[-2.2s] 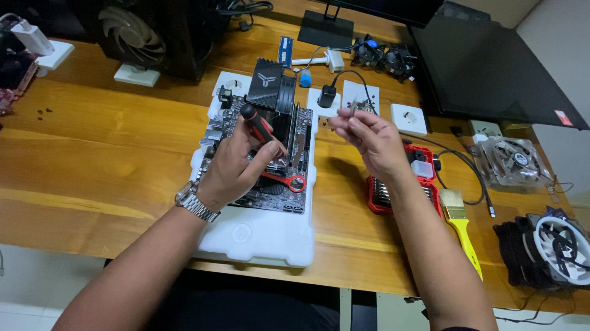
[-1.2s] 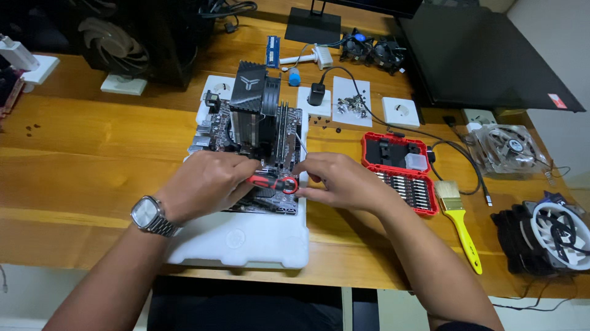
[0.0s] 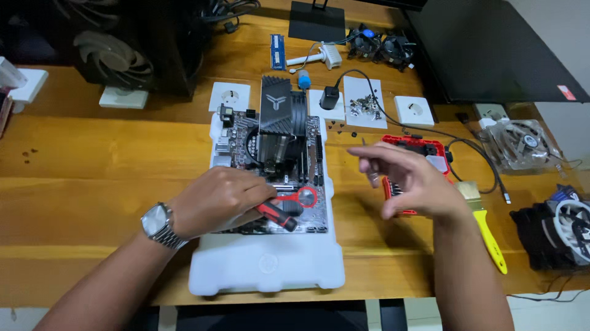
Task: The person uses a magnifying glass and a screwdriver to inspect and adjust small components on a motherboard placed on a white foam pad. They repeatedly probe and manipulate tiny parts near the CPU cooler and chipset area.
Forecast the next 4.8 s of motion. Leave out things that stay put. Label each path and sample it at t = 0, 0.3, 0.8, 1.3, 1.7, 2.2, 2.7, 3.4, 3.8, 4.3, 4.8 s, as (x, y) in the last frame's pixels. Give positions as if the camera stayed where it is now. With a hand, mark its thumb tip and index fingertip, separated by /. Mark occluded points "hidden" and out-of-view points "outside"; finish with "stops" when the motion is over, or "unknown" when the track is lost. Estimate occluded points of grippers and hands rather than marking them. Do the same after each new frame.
red and black screwdriver: (267, 211) (242, 207) (196, 173) (195, 164) (195, 142) (229, 141) (189, 163) (159, 242) (152, 247) (242, 193) (253, 164)
red magnifying glass tweezers: (281, 198) (264, 194) (224, 170) (219, 166) (215, 141) (240, 141) (209, 149) (179, 225) (178, 227) (297, 179) (306, 160)
thin metal rod tool: (371, 165) (397, 164) hidden hidden hidden (400, 281) (393, 239) (369, 164) (360, 188) (341, 239) (387, 198)
motherboard with tower CPU cooler: (274, 168) (274, 168) (282, 177) (288, 179) (307, 184) (306, 186) (281, 183) (262, 180) (267, 183) stops
white foam pad: (268, 250) (268, 250) (279, 251) (302, 250) (341, 253) (342, 253) (339, 234) (347, 197) (353, 189) stops
left hand: (266, 210)/(269, 202) (243, 211)/(251, 196) (219, 186)/(204, 191) (208, 180)/(209, 185) (210, 153)/(207, 156) (233, 151)/(237, 147) (198, 176)/(206, 157) (171, 251)/(179, 227) (167, 257)/(174, 240) (298, 197)/(292, 197) (312, 169)/(311, 167)
right hand: (380, 218)/(357, 153) (376, 166)/(367, 160) (231, 306)/(227, 274) (236, 313)/(227, 281) outside/(287, 293) (380, 277)/(386, 281) (375, 235)/(387, 261) (354, 164)/(382, 185) (356, 159)/(363, 175) (298, 256)/(293, 241) (361, 177)/(353, 162)

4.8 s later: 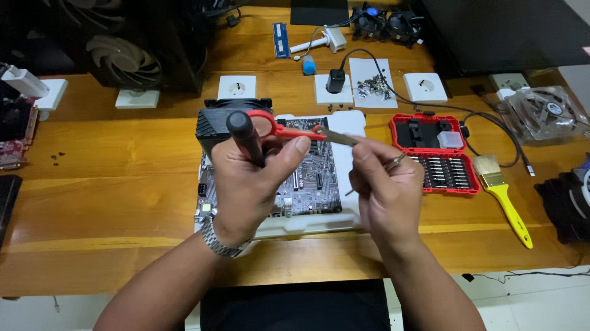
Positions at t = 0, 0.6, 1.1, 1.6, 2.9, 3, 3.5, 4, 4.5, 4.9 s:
red and black screwdriver: (247, 140) (160, 145) (151, 140) (208, 217) (267, 205) (266, 208) (285, 206) (304, 202) (224, 186) (132, 114)
red magnifying glass tweezers: (300, 134) (322, 142) (309, 152) (327, 148) (313, 139) (314, 139) (334, 136) (353, 139) (379, 133) (353, 140)
thin metal rod tool: (385, 168) (386, 130) (365, 134) (393, 131) hidden hidden (417, 126) (419, 164) (435, 152) (407, 150)
left hand: (306, 141)/(305, 140) (194, 114)/(196, 118) (171, 108)/(175, 110) (252, 186)/(237, 164) (286, 171)/(280, 159) (287, 172)/(280, 156) (306, 169)/(299, 153) (323, 168)/(318, 152) (275, 160)/(287, 164) (197, 109)/(230, 110)
right hand: (357, 149)/(349, 135) (357, 121)/(354, 121) (336, 134)/(333, 135) (365, 120)/(363, 124) (362, 123)/(350, 123) (391, 102)/(356, 127) (426, 96)/(384, 93) (377, 137)/(350, 134) (402, 112)/(365, 124) (364, 125)/(342, 136)

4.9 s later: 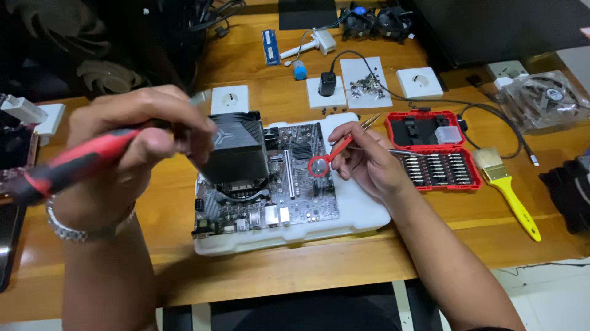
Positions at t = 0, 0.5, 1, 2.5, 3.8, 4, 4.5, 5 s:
red and black screwdriver: (106, 150) (174, 141) (208, 145) (179, 185) (208, 187) (208, 190) (218, 183) (228, 193)
red magnifying glass tweezers: (344, 145) (341, 141) (341, 151) (328, 169) (320, 174) (317, 175) (310, 176) (309, 179)
thin metal rod tool: (398, 152) (393, 149) (392, 159) (389, 190) (385, 190) (382, 188) (377, 188) (373, 188)
left hand: (168, 140)/(208, 133) (200, 168)/(248, 123) (234, 174)/(258, 127) (218, 203)/(228, 187) (216, 205)/(221, 188) (216, 209)/(221, 190) (227, 198)/(231, 189) (237, 205)/(241, 192)
right hand: (354, 130)/(332, 142) (352, 127)/(336, 138) (350, 136)/(343, 139) (348, 160)/(339, 159) (345, 164)/(334, 160) (343, 162)/(334, 158) (332, 167)/(326, 163) (330, 169)/(324, 166)

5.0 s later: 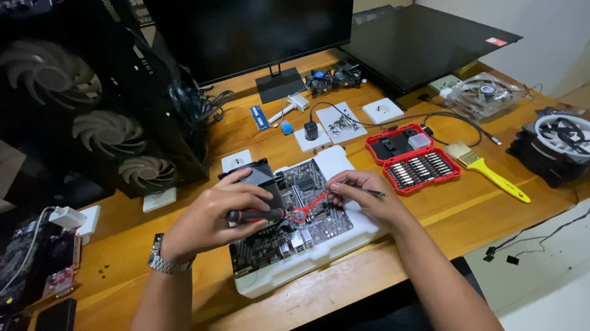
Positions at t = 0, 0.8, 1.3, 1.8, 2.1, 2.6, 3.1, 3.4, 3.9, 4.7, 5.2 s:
red and black screwdriver: (260, 216) (203, 225) (251, 237) (253, 238) (246, 236) (254, 231) stops
red magnifying glass tweezers: (318, 200) (317, 200) (317, 202) (317, 201) (322, 189) (318, 200) (318, 203) stops
left hand: (268, 224)/(269, 213) (214, 234)/(210, 220) (258, 245)/(256, 232) (260, 246)/(257, 232) (254, 244)/(250, 231) (258, 243)/(256, 228) stops
right hand: (332, 187)/(327, 187) (331, 188)/(326, 189) (331, 189)/(326, 190) (333, 189)/(327, 189) (342, 179)/(334, 178) (334, 188)/(328, 188) (333, 191)/(324, 190) stops

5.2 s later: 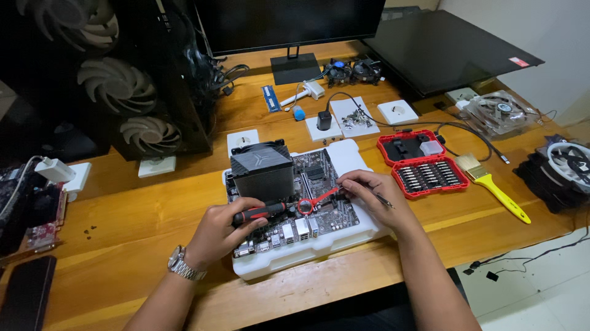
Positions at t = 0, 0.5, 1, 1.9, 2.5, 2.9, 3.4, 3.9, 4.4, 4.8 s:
red and black screwdriver: (263, 212) (262, 212) (261, 211) (254, 211) (261, 216) (258, 213) (256, 211) (257, 211) (246, 205) (236, 199)
red magnifying glass tweezers: (327, 194) (330, 193) (328, 194) (328, 192) (329, 193) (328, 193) (327, 193) (328, 193) (331, 187) (334, 183)
thin metal rod tool: (379, 197) (382, 196) (381, 195) (382, 195) (383, 196) (382, 195) (383, 197) (382, 197) (386, 193) (392, 190)
left hand: (259, 222)/(263, 205) (258, 223)/(262, 205) (255, 222)/(259, 205) (251, 221)/(256, 203) (257, 224)/(263, 206) (256, 222)/(260, 205) (253, 220)/(258, 205) (253, 219)/(258, 205) (239, 212)/(245, 201) (226, 202)/(236, 194)
right hand: (345, 183)/(337, 184) (345, 181)/(338, 183) (346, 182)/(339, 182) (347, 182)/(339, 182) (347, 182)/(339, 182) (346, 182)/(339, 183) (347, 182)/(339, 181) (346, 182)/(338, 181) (351, 177)/(343, 178) (354, 174)/(347, 174)

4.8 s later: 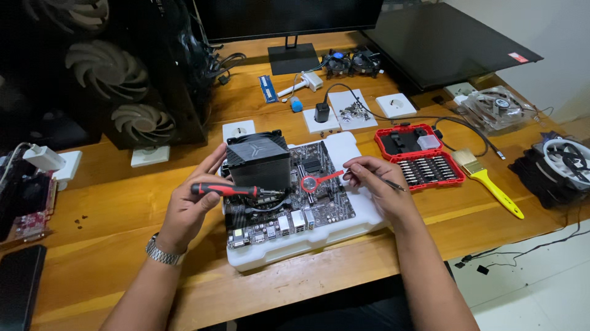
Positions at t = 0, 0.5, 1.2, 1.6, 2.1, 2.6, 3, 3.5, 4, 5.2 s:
red and black screwdriver: (232, 190) (223, 185) (223, 185) (223, 185) (217, 184) (183, 183) (200, 197) (222, 204) (230, 207) (240, 204)
red magnifying glass tweezers: (332, 176) (305, 191) (289, 193) (288, 193) (303, 189) (345, 157) (342, 160) (339, 163) stops
thin metal rod tool: (390, 183) (368, 201) (346, 203) (346, 203) (370, 197) (404, 185) (403, 187) stops
left hand: (222, 193)/(232, 184) (206, 184)/(223, 180) (207, 184)/(223, 180) (208, 184)/(224, 179) (201, 184)/(218, 178) (164, 180)/(182, 176) (194, 194)/(205, 192) (222, 205)/(229, 198) (234, 211)/(237, 202) (247, 209)/(248, 199)
right hand: (352, 166)/(345, 166) (327, 182)/(321, 180) (311, 184)/(302, 182) (309, 184)/(299, 179) (327, 180)/(318, 176) (368, 158)/(362, 152) (366, 159)/(359, 154) (364, 162)/(357, 157) stops

